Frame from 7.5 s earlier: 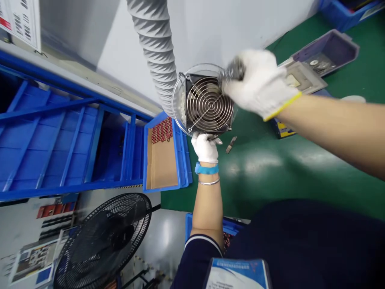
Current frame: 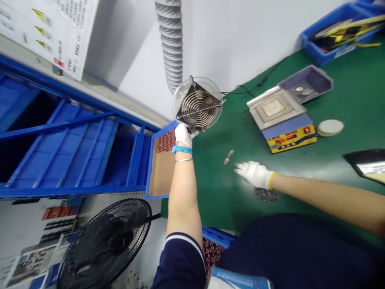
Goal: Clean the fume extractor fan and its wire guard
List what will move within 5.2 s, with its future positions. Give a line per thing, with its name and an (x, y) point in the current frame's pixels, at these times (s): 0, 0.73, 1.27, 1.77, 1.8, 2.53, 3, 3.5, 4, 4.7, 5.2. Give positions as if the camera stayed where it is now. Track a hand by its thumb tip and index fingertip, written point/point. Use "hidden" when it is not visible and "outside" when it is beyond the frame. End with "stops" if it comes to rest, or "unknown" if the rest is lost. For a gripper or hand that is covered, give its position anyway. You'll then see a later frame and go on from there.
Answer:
fume extractor fan with wire guard and hood: (197, 106) (202, 97) (207, 95) (211, 94) (211, 94) (218, 94) (219, 94) (219, 95) (221, 100) (222, 98) (224, 101)
flat metal scraper blade: (229, 157) (237, 156) (240, 102) (241, 96) (241, 96) (244, 95) (248, 89) (241, 96) (243, 102) (246, 98) (248, 96)
right hand: (246, 176)/(237, 172) (236, 157)/(237, 157) (247, 106)/(241, 98) (239, 105)/(240, 96) (239, 105)/(240, 96) (241, 104)/(242, 100) (236, 99)/(253, 98) (236, 103)/(242, 104) (241, 110)/(242, 107) (242, 106)/(245, 102) (245, 104)/(249, 100)

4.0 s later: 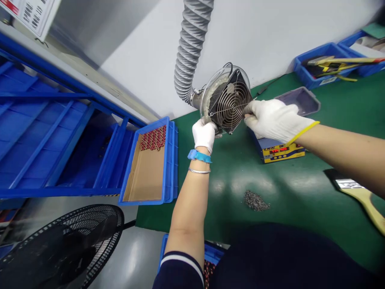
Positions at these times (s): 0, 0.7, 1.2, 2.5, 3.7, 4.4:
fume extractor fan with wire guard and hood: (229, 102) (231, 99) (232, 103) (233, 102) (238, 98) (235, 104)
flat metal scraper blade: (246, 109) (249, 106) (252, 103) (250, 114) (252, 103) (252, 107)
left hand: (215, 128)/(215, 122) (217, 128)/(217, 122) (218, 130)/(218, 123) (218, 129)/(218, 123) (228, 127)/(226, 122) (225, 131)/(222, 126)
right hand: (247, 116)/(246, 114) (249, 112)/(250, 109) (254, 111)/(255, 107) (247, 117)/(254, 120) (251, 107)/(254, 109) (249, 114)/(254, 116)

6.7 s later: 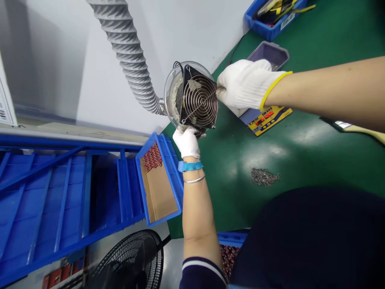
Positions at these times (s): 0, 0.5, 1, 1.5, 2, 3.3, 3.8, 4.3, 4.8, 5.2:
fume extractor fan with wire guard and hood: (197, 99) (195, 97) (195, 98) (195, 100) (193, 102) (190, 102) (195, 102) (194, 109) (188, 116) (190, 112)
flat metal scraper blade: (218, 89) (219, 94) (217, 94) (218, 93) (215, 90) (215, 96) (218, 88) (216, 103) (216, 114) (217, 106)
left hand: (196, 130)/(193, 125) (194, 127)/(192, 123) (194, 128)/(191, 125) (196, 129)/(193, 126) (195, 128)/(192, 124) (194, 131)/(191, 129) (195, 132)/(192, 128) (192, 135)/(190, 131) (189, 140)/(185, 138) (193, 138)/(189, 136)
right hand: (217, 93)/(224, 91) (217, 99)/(225, 97) (217, 99)/(225, 99) (218, 96)/(224, 97) (216, 95)/(218, 99) (214, 99)/(220, 100) (217, 95)/(225, 95) (217, 104)/(224, 102) (215, 117)/(215, 113) (221, 106)/(222, 106)

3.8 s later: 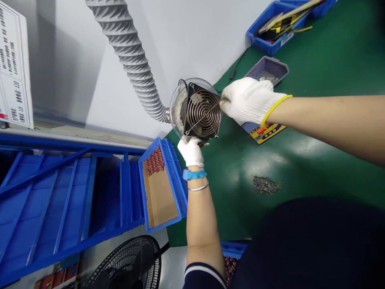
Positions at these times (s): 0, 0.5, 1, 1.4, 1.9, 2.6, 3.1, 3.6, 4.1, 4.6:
fume extractor fan with wire guard and hood: (200, 112) (199, 118) (193, 124) (195, 121) (196, 118) (199, 117) (197, 116) (200, 117) (205, 114) (207, 110)
flat metal scraper blade: (222, 100) (220, 114) (219, 124) (220, 116) (220, 110) (224, 110) (224, 114) (226, 109) (231, 101) (230, 100)
left hand: (199, 139)/(197, 135) (196, 143)/(194, 138) (193, 147)/(189, 145) (197, 145)/(193, 143) (197, 142)/(189, 134) (203, 143)/(197, 137) (201, 140)/(195, 134) (204, 141)/(197, 132) (206, 140)/(201, 132) (206, 138)/(203, 135)
right hand: (221, 107)/(229, 106) (221, 114)/(227, 113) (219, 127)/(219, 123) (225, 117)/(225, 116) (222, 110)/(221, 110) (230, 104)/(226, 106) (228, 112)/(226, 111) (229, 112)/(228, 111) (231, 106)/(232, 104) (231, 104)/(235, 97)

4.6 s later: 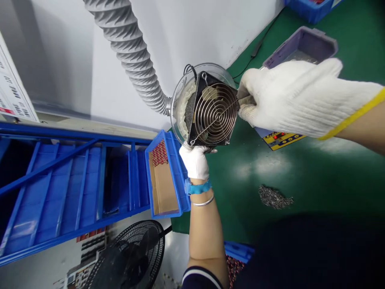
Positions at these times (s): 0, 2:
fume extractor fan with wire guard and hood: (211, 111) (210, 120)
flat metal scraper blade: (242, 98) (246, 119)
left hand: (207, 145)/(204, 141) (204, 147)/(198, 133)
right hand: (242, 105)/(249, 93) (258, 122)/(260, 115)

